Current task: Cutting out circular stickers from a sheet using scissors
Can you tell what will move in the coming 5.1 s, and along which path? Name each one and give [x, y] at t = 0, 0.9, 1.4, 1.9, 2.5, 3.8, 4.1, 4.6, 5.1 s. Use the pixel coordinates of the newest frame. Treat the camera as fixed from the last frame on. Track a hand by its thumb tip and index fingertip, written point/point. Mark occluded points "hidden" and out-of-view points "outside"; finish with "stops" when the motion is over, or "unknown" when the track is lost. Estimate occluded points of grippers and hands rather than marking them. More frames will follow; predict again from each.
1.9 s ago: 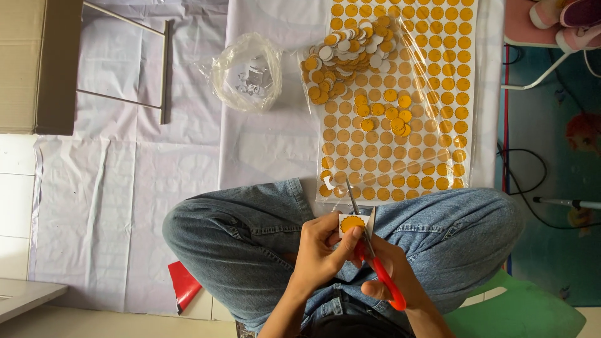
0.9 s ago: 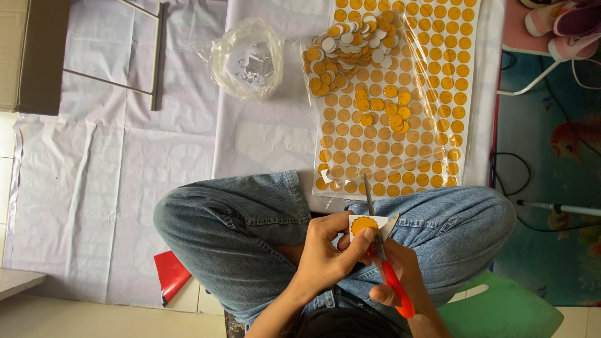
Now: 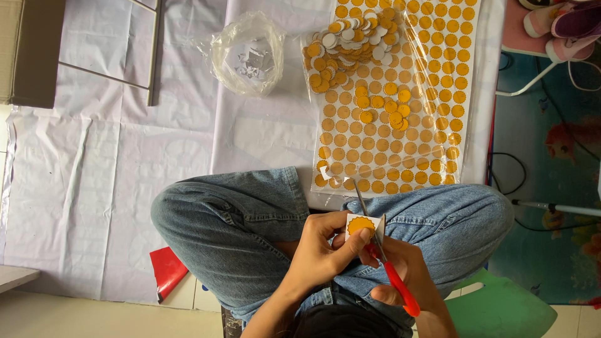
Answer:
orange sticker on white paper square: [362, 227] [364, 229] [364, 230] [366, 232] [367, 234] [374, 236] [375, 236] [364, 226] [365, 231]
left hand: [372, 229]/[367, 249] [375, 231]/[369, 248] [375, 231]/[368, 250] [377, 229]/[369, 254] [379, 234]/[374, 254] [382, 235]/[379, 253] [383, 235]/[378, 254] [359, 223]/[347, 241] [368, 235]/[347, 255]
right hand: [376, 293]/[363, 260] [375, 293]/[364, 262] [369, 289]/[371, 271] [365, 285]/[367, 270] [373, 290]/[374, 268] [366, 284]/[373, 269] [362, 278]/[372, 270] [359, 284]/[361, 276] [363, 296]/[359, 267]

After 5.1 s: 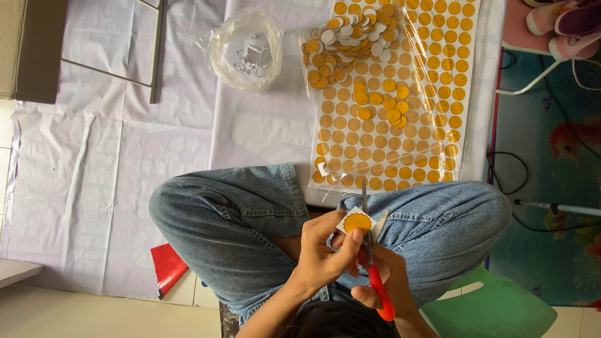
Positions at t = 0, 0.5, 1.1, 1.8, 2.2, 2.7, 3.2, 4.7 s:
red-handled scissors: [369, 255] [372, 256] [375, 256] [376, 256] [381, 255] [387, 253] [385, 252] [367, 252]
orange sticker on white paper square: [357, 223] [358, 226] [358, 226] [360, 229] [368, 230] [375, 228] [372, 231] [348, 227]
left hand: [359, 228]/[339, 248] [361, 230]/[336, 251] [360, 229]/[335, 250] [362, 234]/[366, 251] [372, 236]/[375, 254] [361, 226]/[355, 235] [362, 230]/[353, 243] [360, 225]/[341, 240]
right hand: [354, 289]/[353, 261] [364, 296]/[352, 247] [365, 295]/[357, 259] [361, 293]/[359, 263] [366, 290]/[370, 266] [372, 287]/[367, 264] [370, 288]/[365, 264] [341, 263]/[351, 240]

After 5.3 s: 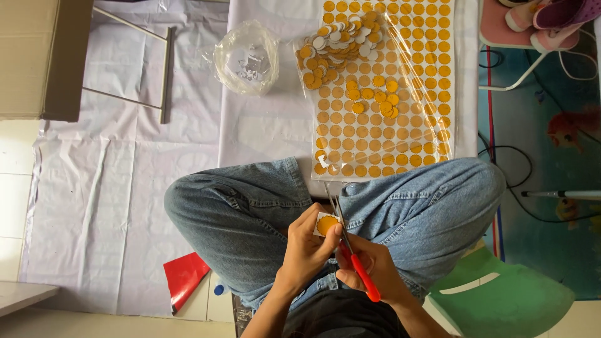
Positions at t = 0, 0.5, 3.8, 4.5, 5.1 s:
red-handled scissors: [349, 247] [330, 271] [335, 199] [365, 172] [367, 185]
orange sticker on white paper square: [328, 225] [309, 246] [310, 173] [348, 158] [354, 161]
left hand: [339, 223]/[330, 233] [319, 248]/[316, 258] [319, 169]/[323, 177] [356, 155]/[353, 163] [363, 161]/[359, 166]
right hand: [337, 274]/[331, 241] [315, 311]/[320, 263] [443, 301]/[449, 305] [386, 203]/[388, 196] [356, 204]/[362, 180]

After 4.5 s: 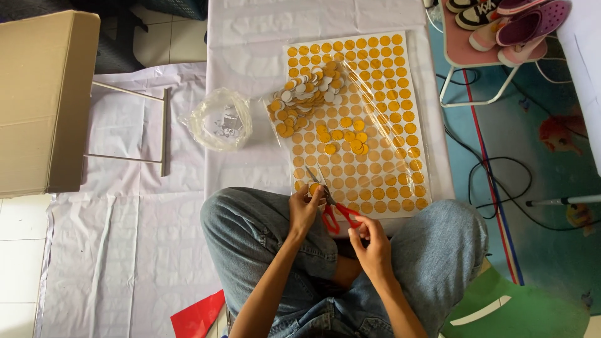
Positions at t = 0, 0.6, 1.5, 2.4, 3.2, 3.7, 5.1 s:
red-handled scissors: [332, 202] [335, 214] [332, 207] [339, 210] [339, 211] [346, 217] [349, 220]
orange sticker on white paper square: [316, 190] [322, 192] [325, 188] [326, 192] [325, 192] [332, 200] [332, 200]
left hand: [322, 187]/[321, 194] [330, 191]/[328, 196] [330, 190]/[330, 197] [337, 196]/[331, 202] [335, 197]/[332, 202] [336, 204]/[330, 211] [337, 204]/[331, 212]
right hand: [354, 231]/[355, 224] [325, 234]/[331, 210] [319, 224]/[320, 215] [331, 231]/[330, 217] [330, 231]/[330, 221] [338, 238]/[338, 229] [339, 239]/[339, 227]

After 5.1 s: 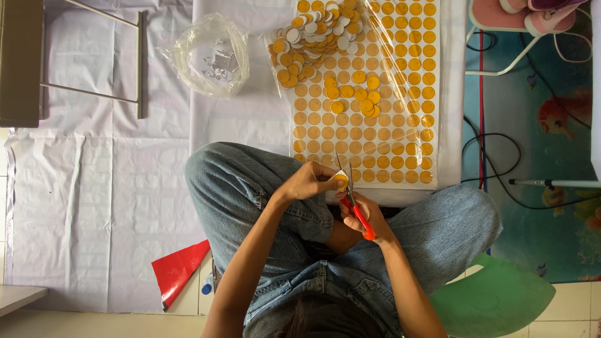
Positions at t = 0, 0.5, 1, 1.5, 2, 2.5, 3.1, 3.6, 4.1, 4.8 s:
red-handled scissors: [353, 202] [364, 233] [372, 255] [372, 259] [373, 259] [374, 261] [374, 260] [375, 260] [373, 259] [367, 261]
orange sticker on white paper square: [340, 180] [349, 207] [355, 230] [354, 235] [356, 237] [358, 237] [360, 236] [361, 239] [367, 241] [351, 236]
left hand: [346, 185]/[337, 193] [357, 212]/[356, 215] [365, 237]/[359, 247] [364, 241]/[362, 252] [365, 243]/[364, 254] [368, 242]/[371, 252] [368, 241]/[370, 259] [370, 242]/[370, 260] [373, 245]/[372, 260] [361, 240]/[362, 246]
right hand: [340, 221]/[341, 207] [363, 266]/[343, 230] [373, 298]/[351, 258] [374, 305]/[352, 264] [372, 303]/[356, 266] [367, 298]/[359, 263] [361, 291]/[360, 263] [357, 281]/[363, 267] [353, 276]/[361, 267] [366, 295]/[348, 265]

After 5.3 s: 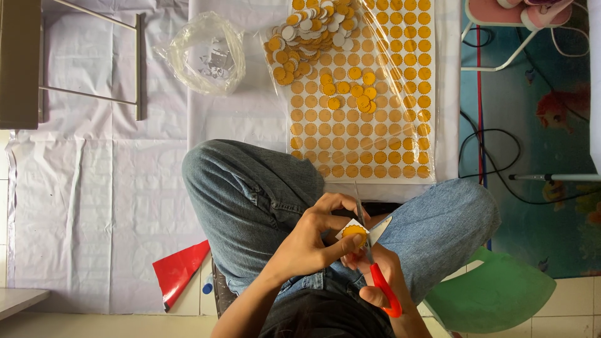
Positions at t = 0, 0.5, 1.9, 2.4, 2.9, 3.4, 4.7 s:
left hand: [362, 237]/[364, 244] [361, 240]/[364, 246] [359, 248]/[347, 256] [360, 249]/[348, 256] [360, 248]/[352, 256] stops
right hand: [363, 289]/[354, 262] [362, 288]/[353, 263] [371, 298]/[369, 280] [372, 298]/[369, 279] [382, 299]/[370, 278] stops

